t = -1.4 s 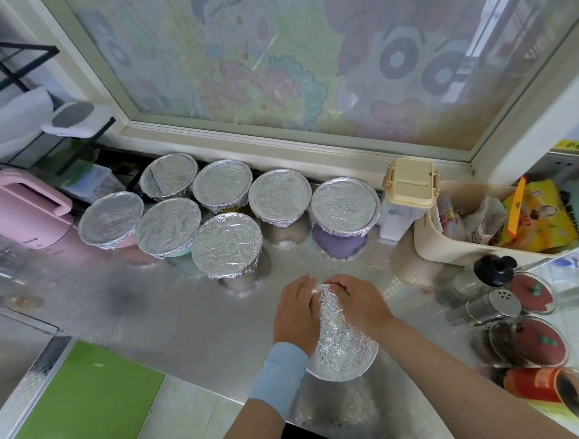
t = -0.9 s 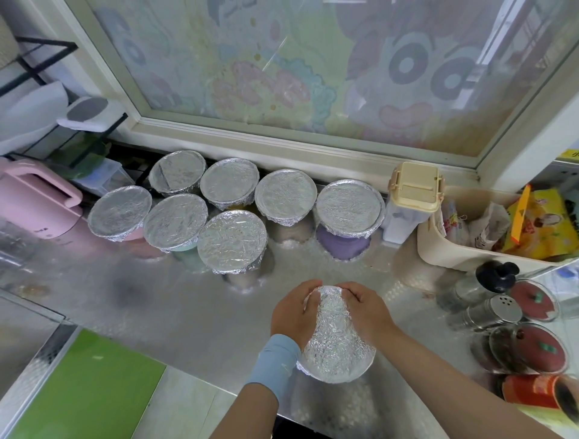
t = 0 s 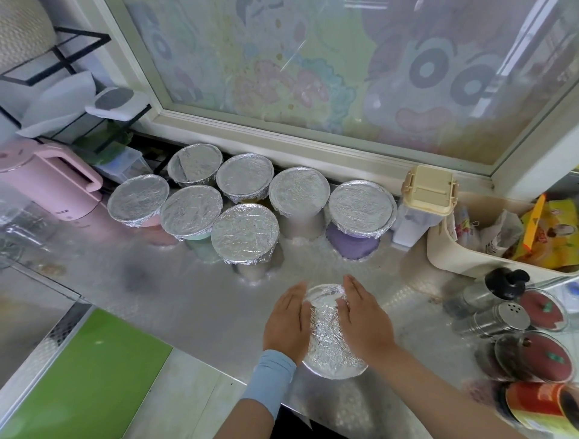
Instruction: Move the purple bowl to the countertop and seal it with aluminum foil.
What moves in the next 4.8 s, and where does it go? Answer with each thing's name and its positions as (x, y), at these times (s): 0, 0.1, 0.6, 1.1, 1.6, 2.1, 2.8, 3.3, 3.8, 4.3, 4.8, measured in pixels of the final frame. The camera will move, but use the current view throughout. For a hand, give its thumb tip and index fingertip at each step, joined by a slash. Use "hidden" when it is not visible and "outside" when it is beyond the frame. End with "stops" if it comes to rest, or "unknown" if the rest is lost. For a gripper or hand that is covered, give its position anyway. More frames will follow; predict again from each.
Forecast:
foil-covered purple bowl: (332, 332) (333, 332) (326, 337) (318, 313) (320, 315) (321, 314) (324, 313) (324, 316) (319, 315) (323, 313) (315, 313)
left hand: (307, 302)/(302, 283) (307, 308)/(300, 288) (297, 313)/(292, 295) (295, 290)/(292, 275) (316, 318)/(302, 290) (338, 341)/(313, 296) (356, 349)/(335, 280) (324, 300)/(318, 273) (306, 319)/(286, 287) (345, 357)/(310, 289) (294, 306)/(269, 283)
right hand: (340, 299)/(345, 278) (336, 306)/(347, 283) (317, 321)/(317, 294) (321, 300)/(339, 279) (325, 307)/(342, 278) (333, 316)/(339, 280) (336, 311)/(338, 281) (330, 306)/(329, 279) (329, 303)/(330, 274) (347, 287)/(341, 271) (340, 277)/(333, 262)

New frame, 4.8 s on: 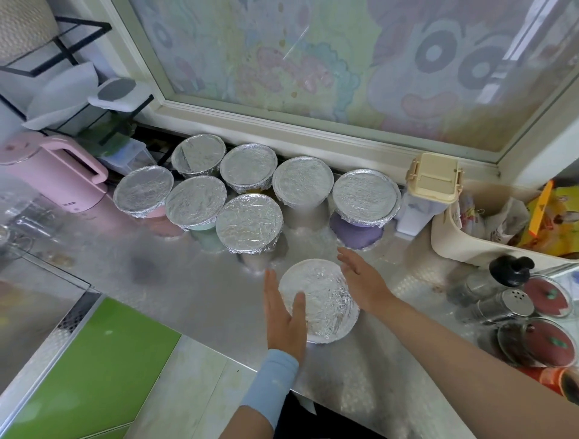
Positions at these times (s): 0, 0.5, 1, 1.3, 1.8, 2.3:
foil-covered purple bowl: (318, 300) (315, 300) (315, 293) (312, 293) (314, 285) (322, 247)
left hand: (298, 293)/(274, 271) (271, 285)/(281, 276) (276, 283)/(287, 274) (266, 289)/(268, 279) (270, 292)/(268, 286) (295, 254)/(291, 250)
right hand: (344, 265)/(337, 251) (343, 272)/(328, 265) (339, 267)/(326, 256) (343, 270)/(333, 255) (347, 279)/(343, 259) (353, 258)/(340, 246)

